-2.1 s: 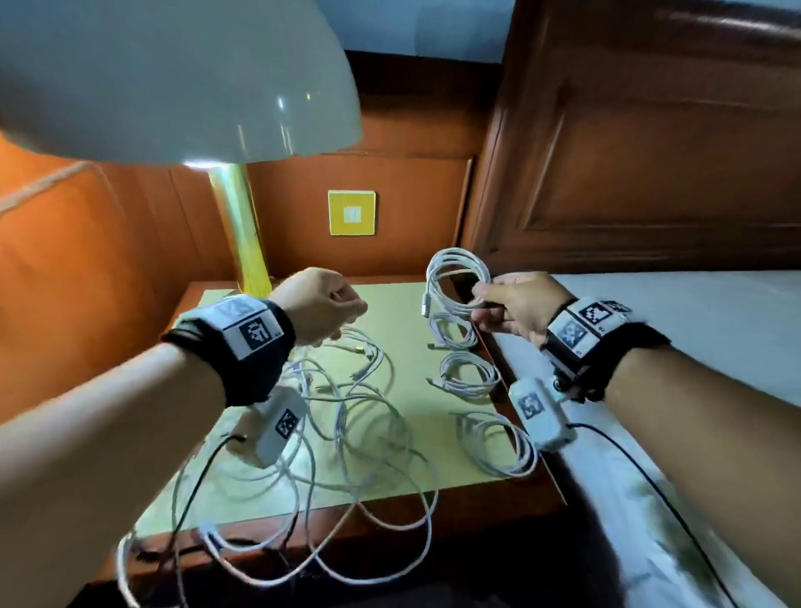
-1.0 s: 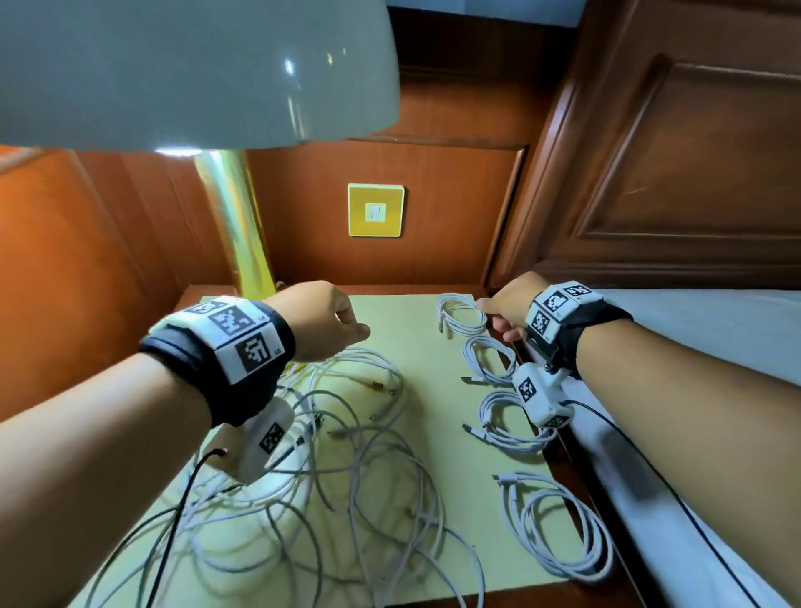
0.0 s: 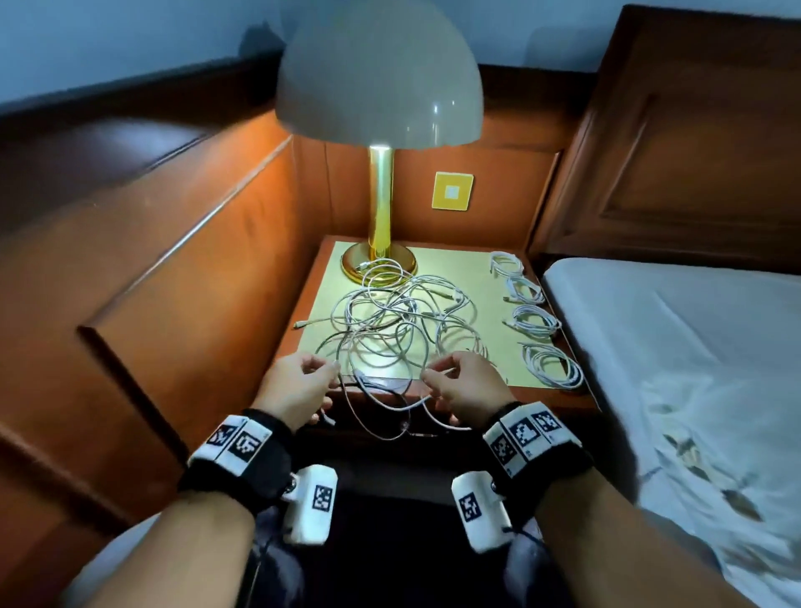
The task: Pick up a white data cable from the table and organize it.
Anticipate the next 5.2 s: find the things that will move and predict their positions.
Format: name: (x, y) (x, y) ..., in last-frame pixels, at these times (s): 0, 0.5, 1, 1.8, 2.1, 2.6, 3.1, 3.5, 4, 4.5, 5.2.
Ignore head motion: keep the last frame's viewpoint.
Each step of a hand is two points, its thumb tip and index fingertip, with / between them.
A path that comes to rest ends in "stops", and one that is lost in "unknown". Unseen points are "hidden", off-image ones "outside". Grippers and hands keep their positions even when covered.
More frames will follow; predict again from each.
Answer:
white data cable: hidden hidden (387, 322) (357, 314) (386, 268) (364, 307) (314, 292) (396, 325) (269, 293) (401, 402) (414, 370)
left hand: (337, 361)/(335, 374) (317, 367)/(311, 362) (366, 344)/(362, 343) (278, 296)/(294, 283) (330, 317)/(347, 301) (376, 291)/(374, 297) (313, 278)/(332, 292) (412, 327)/(410, 354) (271, 283)/(271, 307) (364, 404)/(347, 392) (387, 379)/(385, 383)
right hand: (419, 369)/(426, 372) (370, 339)/(379, 339) (423, 342)/(425, 341) (428, 340)/(439, 351) (444, 304)/(443, 309) (400, 343)/(398, 342) (449, 318)/(450, 327) (419, 312)/(412, 312) (436, 311)/(459, 341) (474, 373)/(483, 408) (503, 345)/(484, 336)

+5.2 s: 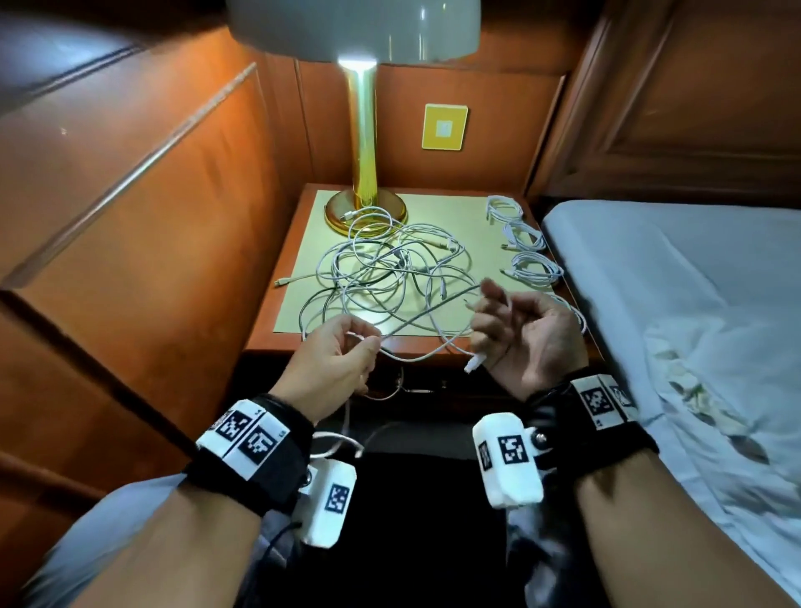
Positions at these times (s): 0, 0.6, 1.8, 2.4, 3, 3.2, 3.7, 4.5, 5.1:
white data cable: (407, 326) (386, 360) (400, 339) (395, 336) (422, 301) (455, 288) (394, 337) (392, 341) (464, 304)
left hand: (377, 336)/(375, 341) (398, 334)/(387, 326) (380, 314)/(384, 300) (378, 306)/(383, 301) (354, 309)/(363, 299) (318, 308)/(333, 298) (387, 330)/(383, 329) (374, 306)/(380, 308) (351, 322)/(358, 322)
right hand: (505, 294)/(483, 285) (415, 329)/(410, 356) (417, 324)/(415, 325) (420, 337)/(401, 333) (466, 282)/(466, 299) (515, 269)/(502, 280) (409, 321)/(413, 345) (407, 314)/(397, 323) (518, 268)/(505, 289)

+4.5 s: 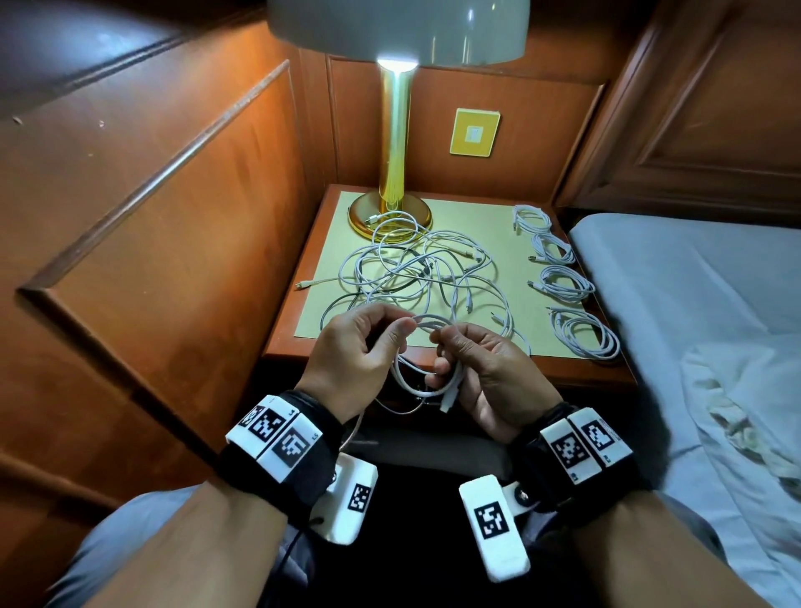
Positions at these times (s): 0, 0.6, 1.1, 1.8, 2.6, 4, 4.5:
white data cable: (425, 357) (502, 322) (438, 376) (433, 376) (499, 327) (455, 367) (448, 375)
left hand: (409, 320)/(414, 321) (381, 334)/(389, 334) (433, 355)/(420, 348) (431, 355)/(429, 360) (376, 328)/(388, 314) (420, 335)/(417, 332) (391, 348)/(398, 313)
right hand: (444, 330)/(432, 338) (562, 287)/(549, 309) (443, 340)/(452, 366) (452, 325)/(457, 361) (535, 294)/(529, 323) (473, 326)/(484, 355) (466, 331)/(493, 359)

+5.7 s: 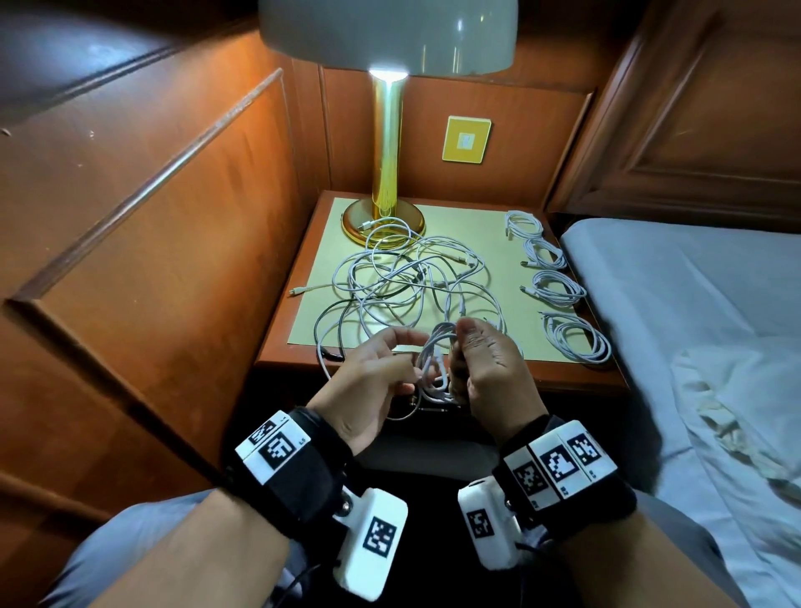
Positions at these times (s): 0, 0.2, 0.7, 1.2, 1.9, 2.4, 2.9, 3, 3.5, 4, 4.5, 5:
white data cable: (438, 360) (436, 358) (459, 342) (464, 349) (428, 340) (442, 321) (424, 328) (426, 325) (426, 323) (416, 319) (425, 318) (514, 305)
left hand: (427, 373)/(430, 342) (439, 370)/(426, 347) (407, 348)/(415, 343) (437, 389)/(438, 387) (405, 331)/(402, 337) (402, 338)/(389, 337) (398, 341)/(379, 329) (400, 341)/(393, 335) (408, 343)/(392, 323) (403, 334)/(391, 317) (418, 340)/(402, 324) (479, 343)/(469, 327)
right hand: (461, 322)/(452, 355) (454, 323)/(441, 351) (482, 307)/(469, 334) (497, 306)/(492, 334) (461, 324)/(445, 351) (463, 322)/(452, 340) (438, 345)/(433, 353) (439, 344)/(433, 350) (442, 342)/(431, 348) (428, 365)/(430, 329) (448, 347)/(447, 327) (530, 327)/(531, 313)

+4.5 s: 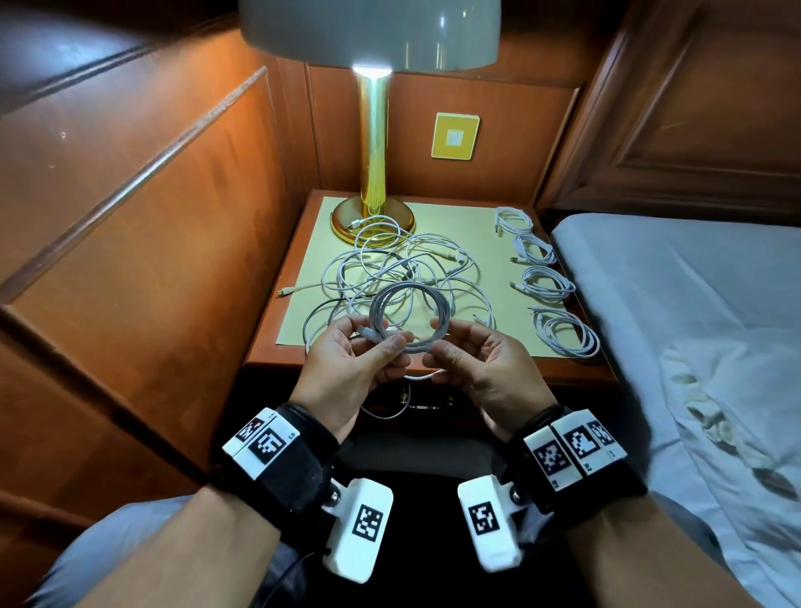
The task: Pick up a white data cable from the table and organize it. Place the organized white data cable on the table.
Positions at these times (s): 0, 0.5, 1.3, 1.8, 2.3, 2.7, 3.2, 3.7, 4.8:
white data cable: (409, 316) (503, 300) (555, 291) (514, 326) (513, 337) (513, 339) (509, 335) (504, 329) (504, 329)
white data cable: hidden hidden hidden hidden hidden hidden (425, 291) (372, 248) (355, 255)
left hand: (403, 338)/(387, 322) (466, 340)/(455, 324) (474, 358)/(467, 349) (399, 337)/(400, 338) (408, 341)/(408, 341) (413, 342)/(415, 342) (404, 298)/(411, 297) (310, 254)/(325, 244) (286, 268)/(296, 254)
right hand: (433, 344)/(432, 325) (516, 323)/(517, 309) (565, 307)/(565, 302) (524, 339)/(525, 337) (518, 338)/(539, 328) (522, 334)/(542, 326) (454, 323)/(461, 308) (404, 306)/(431, 262) (403, 276)/(410, 297)

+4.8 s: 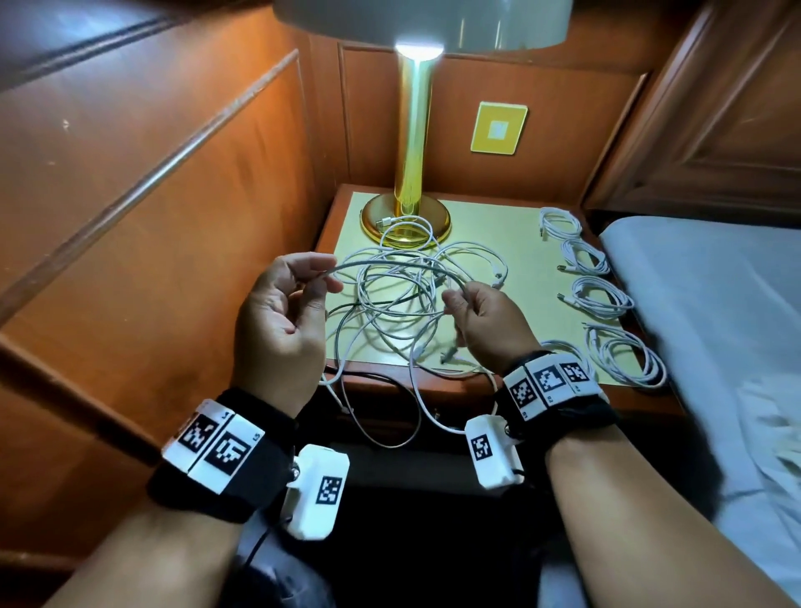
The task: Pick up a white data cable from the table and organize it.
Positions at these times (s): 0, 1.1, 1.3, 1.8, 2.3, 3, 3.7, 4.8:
white data cable: (394, 266) (435, 266) (456, 267) (438, 297) (412, 312) (468, 299) (530, 274) (480, 380)
left hand: (318, 281)/(330, 266) (393, 344)/(414, 304) (382, 311)/(390, 312) (343, 259)/(350, 252) (359, 278)/(365, 269) (375, 322)/(390, 288) (293, 278)/(301, 271) (350, 327)/(374, 325)
right hand: (445, 289)/(452, 312) (461, 254)/(455, 298) (490, 242)/(483, 291) (424, 289)/(442, 313) (383, 316)/(376, 317) (421, 276)/(419, 285) (520, 242)/(521, 248) (428, 364)/(439, 400)

